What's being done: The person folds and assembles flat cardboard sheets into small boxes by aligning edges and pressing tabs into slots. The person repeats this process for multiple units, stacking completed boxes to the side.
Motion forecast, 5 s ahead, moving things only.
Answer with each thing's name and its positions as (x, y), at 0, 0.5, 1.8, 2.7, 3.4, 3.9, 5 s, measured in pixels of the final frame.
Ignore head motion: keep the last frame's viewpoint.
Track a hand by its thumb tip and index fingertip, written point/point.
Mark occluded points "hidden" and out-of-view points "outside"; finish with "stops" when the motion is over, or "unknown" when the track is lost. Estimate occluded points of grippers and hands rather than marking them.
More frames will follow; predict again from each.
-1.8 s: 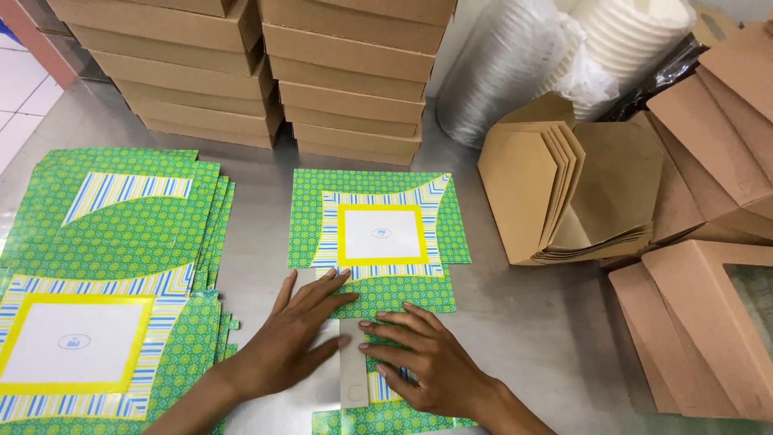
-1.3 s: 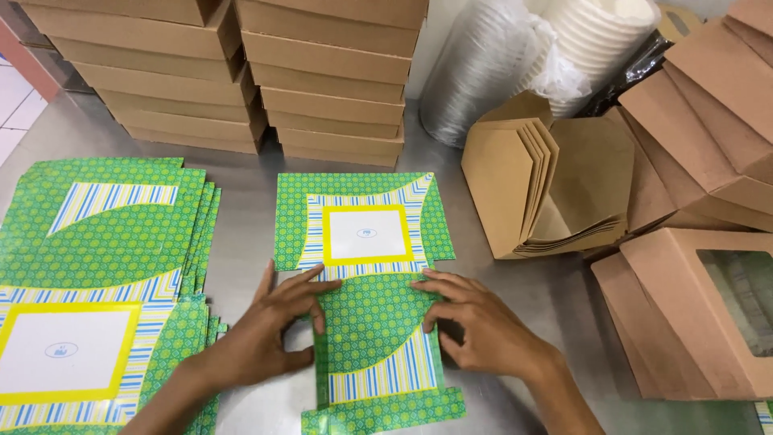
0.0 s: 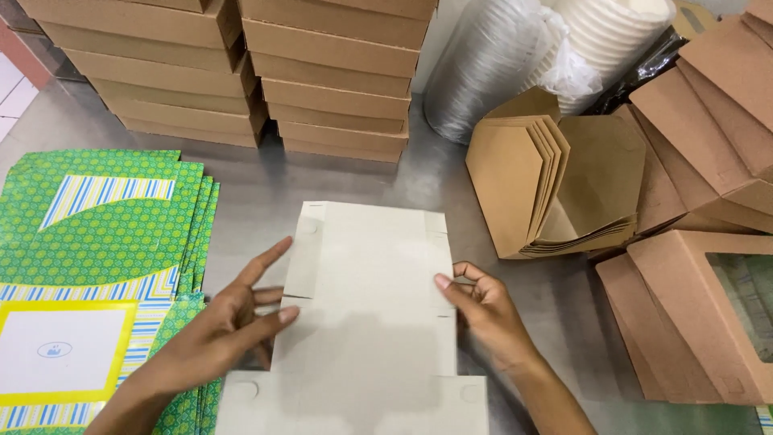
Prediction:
green patterned cardboard box blank: (366, 338) (372, 339) (373, 312) (369, 310) stops
left hand: (294, 314)/(295, 237) (368, 393)/(379, 320) (393, 328)/(398, 282) stops
right hand: (438, 279)/(438, 285) (424, 308)/(432, 259) (404, 279)/(402, 261) (399, 335)/(394, 259) (403, 290)/(398, 260) (400, 334)/(395, 257) (399, 324)/(395, 256)

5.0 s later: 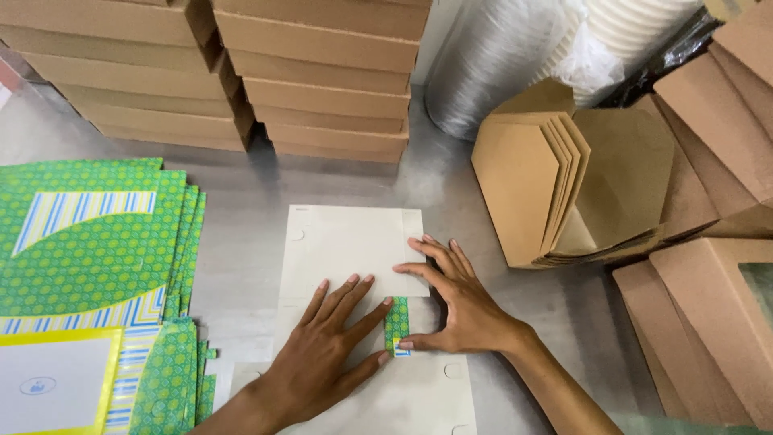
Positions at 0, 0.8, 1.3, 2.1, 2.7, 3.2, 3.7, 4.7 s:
green patterned cardboard box blank: (365, 330) (337, 335) (330, 334) (337, 333) stops
left hand: (389, 356)/(394, 301) (315, 375)/(270, 305) (320, 373)/(281, 304) (309, 304)/(306, 290) (311, 353)/(311, 287) (312, 349)/(314, 286) (308, 299)/(309, 281) (315, 352)/(317, 282)
right hand: (399, 347)/(393, 270) (381, 338)/(338, 290) (338, 356)/(335, 284) (335, 358)/(314, 311) stops

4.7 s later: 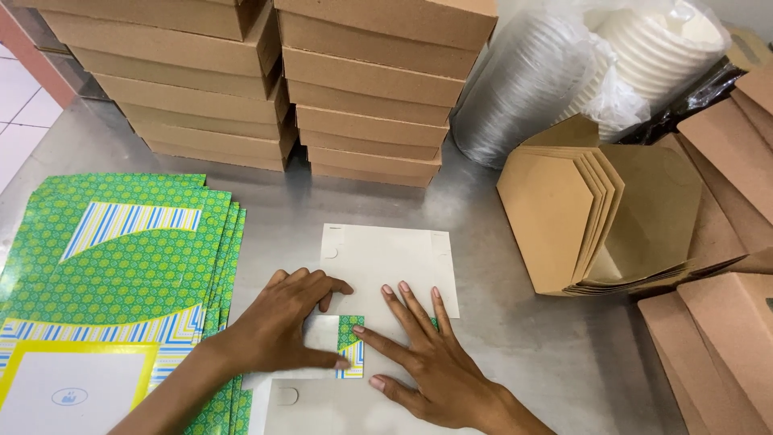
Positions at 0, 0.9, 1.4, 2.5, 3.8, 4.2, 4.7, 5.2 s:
green patterned cardboard box blank: (373, 354) (371, 348) (386, 342) (381, 343) (384, 335) (384, 336) (384, 334) (380, 331)
left hand: (348, 370)/(351, 299) (337, 374)/(351, 288) (276, 228)/(297, 289) (320, 321)/(306, 307) (390, 431)/(404, 345) (398, 430)/(404, 344) (398, 429)/(405, 344) (386, 416)/(398, 343)
right hand: (371, 379)/(352, 328) (349, 356)/(372, 331) (362, 326)/(373, 349) (447, 334)/(453, 357) (426, 330)/(421, 304) (424, 316)/(426, 300) (426, 365)/(419, 294) (423, 312)/(420, 298)

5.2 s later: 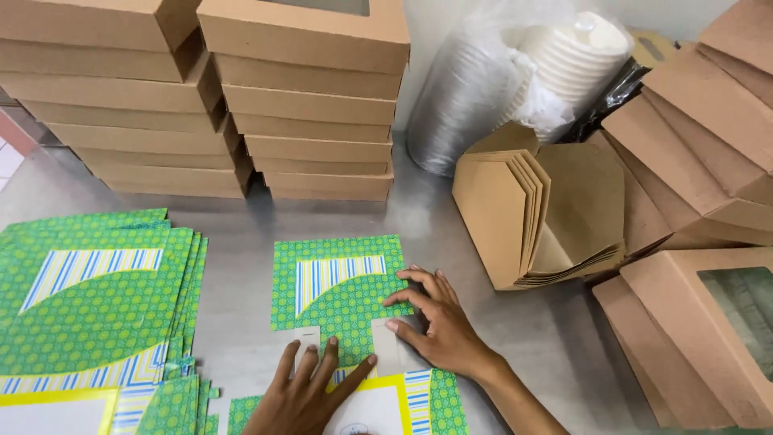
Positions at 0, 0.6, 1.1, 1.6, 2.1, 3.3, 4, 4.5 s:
green patterned cardboard box blank: (350, 348) (351, 351) (351, 346) (344, 353) (340, 356) stops
left hand: (366, 434)/(370, 358) outside/(373, 358) outside/(372, 356) (313, 363)/(328, 348) (297, 335)/(298, 323) (302, 349)/(304, 317) (302, 368)/(303, 312) (300, 347)/(305, 310)
right hand: (389, 324)/(386, 311) (391, 361)/(381, 309) (390, 357)/(381, 307) (386, 348)/(343, 322) (355, 362)/(309, 344) stops

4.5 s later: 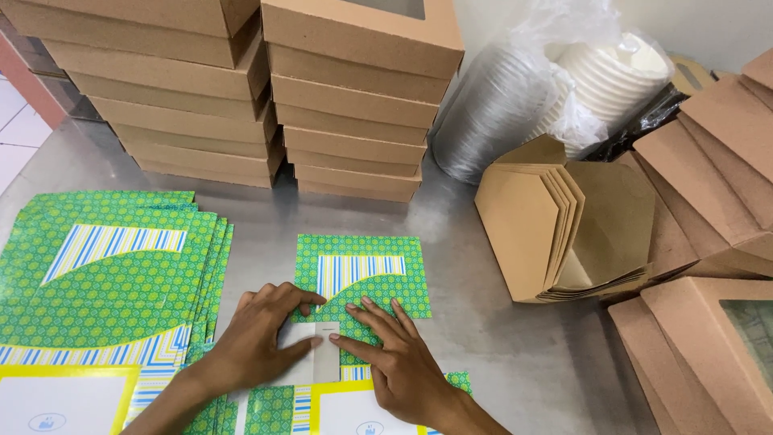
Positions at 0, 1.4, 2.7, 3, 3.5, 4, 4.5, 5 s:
green patterned cardboard box blank: (358, 358) (358, 359) (380, 322) (387, 307) (379, 359) (366, 368) stops
left hand: (318, 341)/(325, 305) (324, 381)/(329, 303) (310, 331)/(310, 329) (274, 344)/(262, 377) (321, 368)/(323, 379) (309, 414)/(309, 420) (365, 429)/(376, 351) (365, 430)/(377, 352)
right hand: (371, 358)/(331, 337) (372, 357)/(331, 337) (462, 315)/(450, 301) (498, 323)/(484, 318) (440, 378)/(436, 384) (463, 324)/(464, 326) (437, 341)/(457, 326) (459, 333)/(458, 339)

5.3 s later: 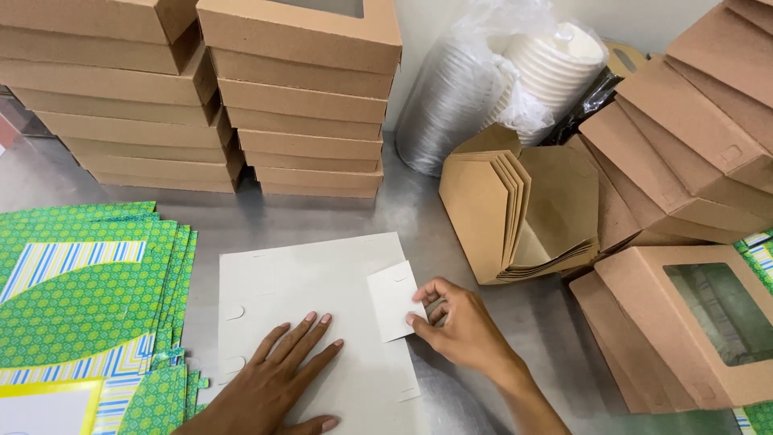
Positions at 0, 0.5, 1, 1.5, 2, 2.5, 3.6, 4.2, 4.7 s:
left hand: (339, 423)/(344, 344) outside/(354, 360) (353, 363)/(350, 299) (362, 372)/(368, 308) (366, 372)/(367, 310) (363, 373)/(370, 333) stops
right hand: (408, 319)/(416, 305) (369, 351)/(371, 300) (366, 366)/(352, 309) (380, 325)/(375, 292) (379, 311)/(377, 294) (382, 357)/(374, 290) (379, 313)/(378, 285) (381, 363)/(374, 284) (380, 338)/(376, 282)

